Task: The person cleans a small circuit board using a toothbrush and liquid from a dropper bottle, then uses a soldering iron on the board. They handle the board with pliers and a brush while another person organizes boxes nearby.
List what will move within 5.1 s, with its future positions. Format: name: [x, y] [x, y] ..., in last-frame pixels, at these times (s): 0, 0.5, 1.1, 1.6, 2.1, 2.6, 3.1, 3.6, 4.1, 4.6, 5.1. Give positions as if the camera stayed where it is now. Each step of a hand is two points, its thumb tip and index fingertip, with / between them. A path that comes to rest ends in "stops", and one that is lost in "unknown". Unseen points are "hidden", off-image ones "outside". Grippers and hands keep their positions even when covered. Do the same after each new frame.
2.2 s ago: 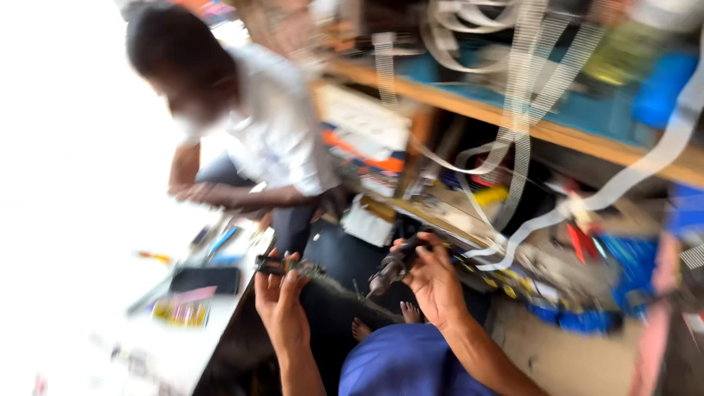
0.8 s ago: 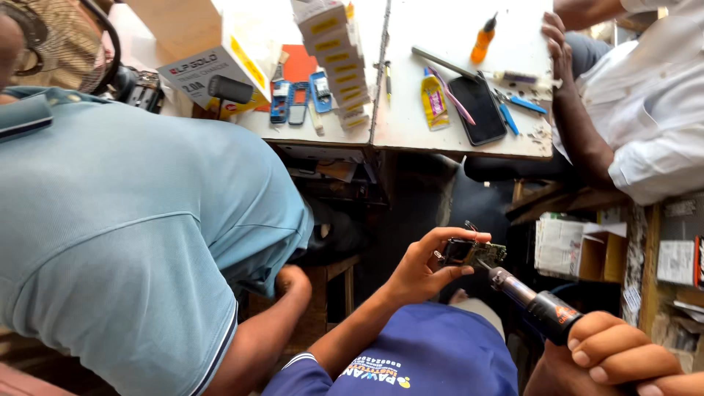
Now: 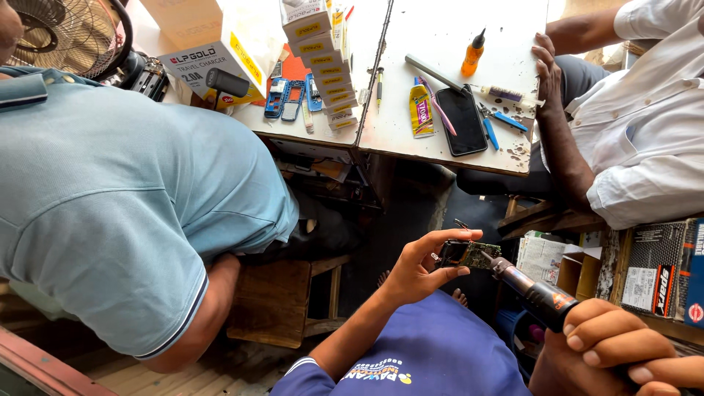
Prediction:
small green circuit board with screen: [469, 255] [470, 252] [472, 255] [473, 255] [471, 254] [468, 254] [466, 254] [464, 254] [466, 251] [404, 214] [418, 214]
black hot-air soldering tool: [556, 308] [554, 309] [553, 311] [554, 307] [551, 306] [546, 308] [539, 317] [535, 319] [550, 319] [603, 387] outside
left hand: [466, 274]/[469, 233] [467, 270]/[467, 228] [467, 271]/[469, 230] [467, 271]/[469, 232] [466, 272]/[466, 231] [465, 272]/[464, 232] [463, 274]/[462, 234] [460, 273]/[459, 234] [459, 270]/[458, 231] [429, 228]/[432, 193] [415, 219]/[432, 192]
right hand: [684, 394]/[631, 361] outside/[625, 369] outside/[624, 369] outside/[634, 367] outside/[625, 364] [656, 393]/[622, 366] outside/[612, 379] [631, 393]/[608, 377] outside/[625, 383] outside outside

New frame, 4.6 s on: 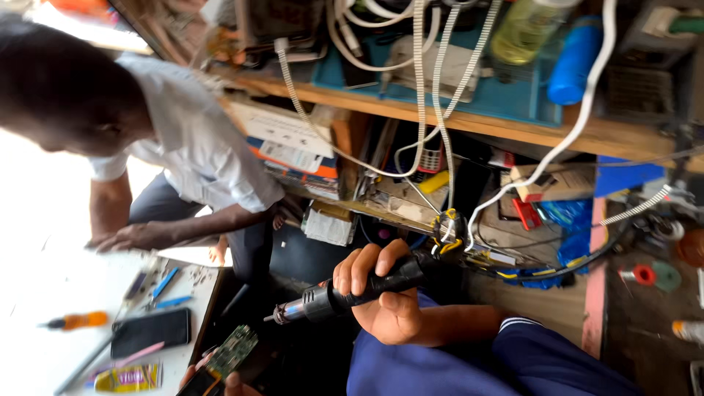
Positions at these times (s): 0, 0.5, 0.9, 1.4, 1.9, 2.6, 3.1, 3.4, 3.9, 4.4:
small green circuit board with screen: [220, 362] [237, 328] [341, 339] [368, 323] [397, 284] [397, 279] [382, 255] [370, 254] [364, 332] outside
black hot-air soldering tool: [352, 289] [433, 251] [398, 255] [348, 280] [368, 255] [357, 243] [350, 235] [335, 235] [349, 249] [391, 270]
left hand: [246, 330]/[209, 323] [240, 334]/[217, 310] [346, 355]/[337, 314] [376, 343]/[368, 302] [399, 305]/[393, 263] [403, 296]/[390, 258] [391, 275]/[378, 237] [383, 272]/[364, 232] [376, 352]/[348, 312] outside
right hand: [390, 295]/[386, 268] [465, 250]/[459, 233] [444, 242]/[422, 232] [386, 267]/[360, 272] [410, 267]/[405, 276] [306, 303]/[282, 236] [457, 211]/[424, 221] [393, 274]/[378, 287] [400, 237]/[375, 226] [424, 231]/[435, 234]

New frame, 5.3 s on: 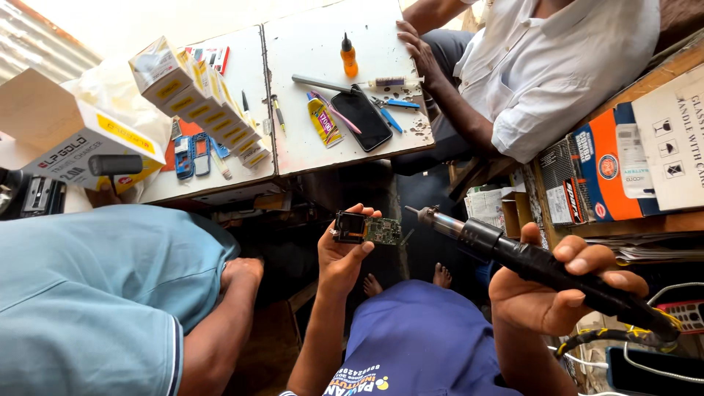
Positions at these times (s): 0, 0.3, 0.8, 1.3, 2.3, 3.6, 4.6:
small green circuit board with screen: [367, 230] [371, 233] [379, 238] [379, 239] [377, 237] [385, 237] [385, 236]
black hot-air soldering tool: [533, 264] [504, 264] [481, 274] [480, 271] [479, 264] [491, 272] [489, 277]
left hand: [372, 244]/[360, 206] [376, 249]/[365, 211] [382, 257]/[375, 218] [383, 257]/[375, 217] [381, 256]/[373, 217] [388, 258]/[382, 216] [389, 256]/[381, 214]
right hand: [578, 295]/[618, 281] [599, 308]/[569, 293] [582, 323]/[547, 310] [571, 312]/[550, 299] [571, 312]/[545, 297] [593, 312]/[562, 295] [589, 316]/[562, 304]

